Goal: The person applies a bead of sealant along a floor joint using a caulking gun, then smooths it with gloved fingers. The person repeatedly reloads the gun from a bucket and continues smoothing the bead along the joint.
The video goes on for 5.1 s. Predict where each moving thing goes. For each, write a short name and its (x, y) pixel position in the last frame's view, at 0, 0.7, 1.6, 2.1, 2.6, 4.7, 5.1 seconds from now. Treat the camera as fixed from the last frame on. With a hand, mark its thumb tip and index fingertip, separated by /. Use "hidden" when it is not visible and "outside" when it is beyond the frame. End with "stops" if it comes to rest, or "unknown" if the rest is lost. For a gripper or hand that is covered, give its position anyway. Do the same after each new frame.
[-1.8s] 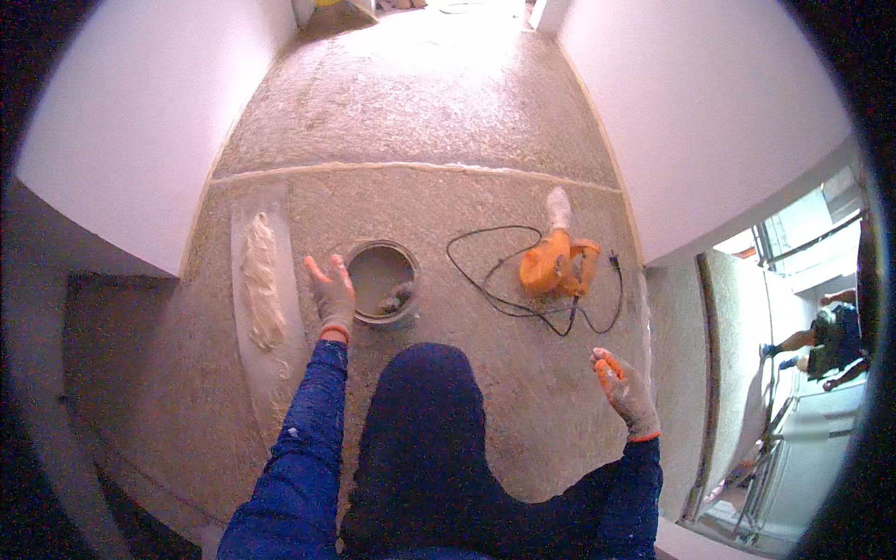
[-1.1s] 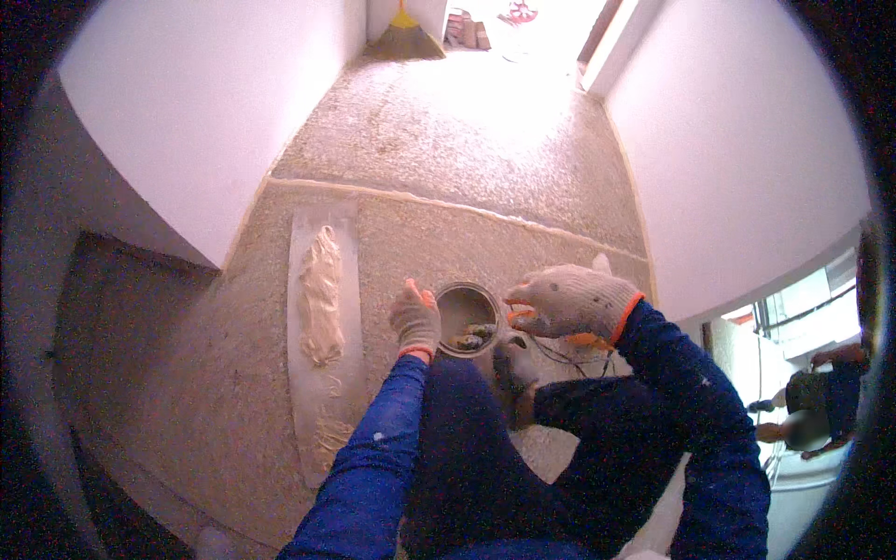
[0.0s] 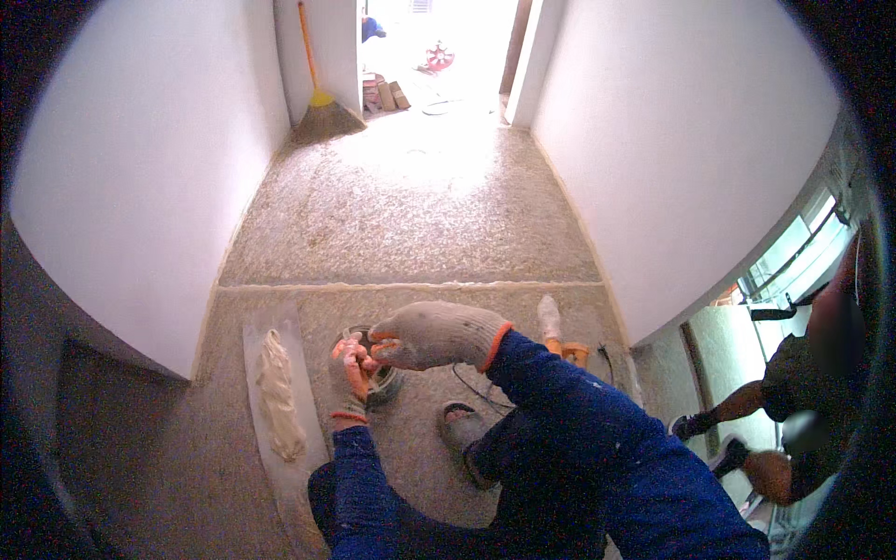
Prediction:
left hand: (352, 340)/(358, 333) (317, 391)/(305, 384) (325, 405)/(319, 395) (315, 439)/(272, 446) (303, 436)/(274, 437) (292, 440)/(269, 434) (298, 456)/(289, 451)
right hand: (380, 362)/(381, 344) (366, 353)/(363, 347) (375, 359)/(367, 355) (370, 370)/(361, 365) (360, 375)/(351, 366) stops

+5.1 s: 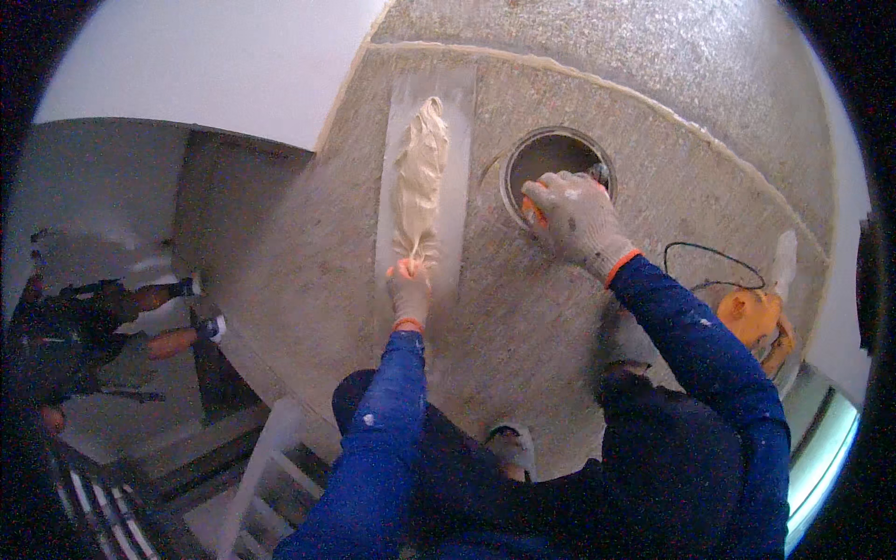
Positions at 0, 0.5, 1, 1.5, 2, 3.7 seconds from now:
small lump of beige sealant putty: (412, 262) (412, 265) (415, 287) (368, 258) hidden hidden
left hand: (424, 262)/(416, 252) (420, 265)/(408, 258) (416, 277)/(411, 267) (336, 249)/(357, 237) (417, 240)/(438, 224) (599, 97)/(614, 86)
right hand: (536, 206)/(535, 195) (538, 206)/(536, 194) (537, 207)/(536, 193) (510, 218)/(500, 180) (543, 193)/(518, 160) (612, 121)/(599, 92)

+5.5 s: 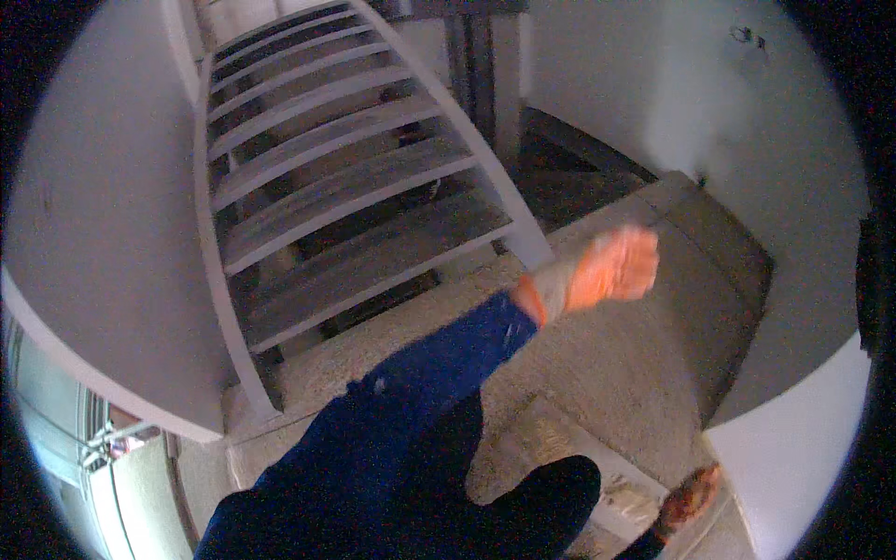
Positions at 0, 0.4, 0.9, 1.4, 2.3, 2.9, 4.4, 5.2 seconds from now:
small lump of beige sealant putty: (696, 494) (516, 350) (451, 328) (471, 305) (383, 301) (269, 431) (287, 450) (259, 446)
left hand: (625, 229)/(650, 243) (492, 327)/(496, 320) (467, 324)/(477, 313) (459, 290)/(483, 285) (381, 300)/(390, 299) (255, 419)/(266, 422) (276, 458)/(285, 452) (254, 447)/(257, 448)
right hand: (693, 482)/(717, 470) (538, 332)/(518, 318) (444, 334)/(438, 317) (472, 297)/(478, 280) (374, 305)/(377, 299) (268, 432)/(267, 435) (284, 455)/(287, 448) (260, 446)/(257, 440)

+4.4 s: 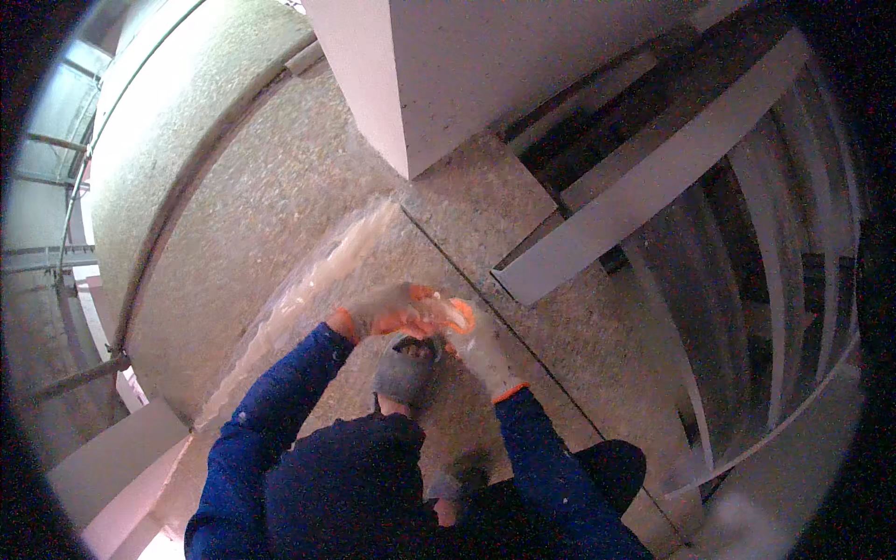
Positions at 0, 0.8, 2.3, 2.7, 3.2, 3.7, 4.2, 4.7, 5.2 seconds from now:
small lump of beige sealant putty: (448, 311) (419, 232) (417, 236) (424, 243) (435, 252) (437, 254) (443, 263) (448, 270) (452, 277)
left hand: (425, 301)/(440, 299) (412, 225)/(411, 226) (399, 214)/(403, 209) (399, 217)/(408, 215) (408, 239)/(414, 229) (422, 246)/(424, 238) (437, 275)/(447, 251) (441, 283)/(455, 265) (434, 275)/(444, 261)
right hand: (440, 319)/(448, 298) (423, 242)/(426, 221) (428, 264)/(436, 252) (437, 271)/(445, 260) (448, 278)/(458, 268) (446, 279)/(467, 260) (456, 289)/(462, 272) (461, 293)/(471, 272) (464, 298)/(472, 282)

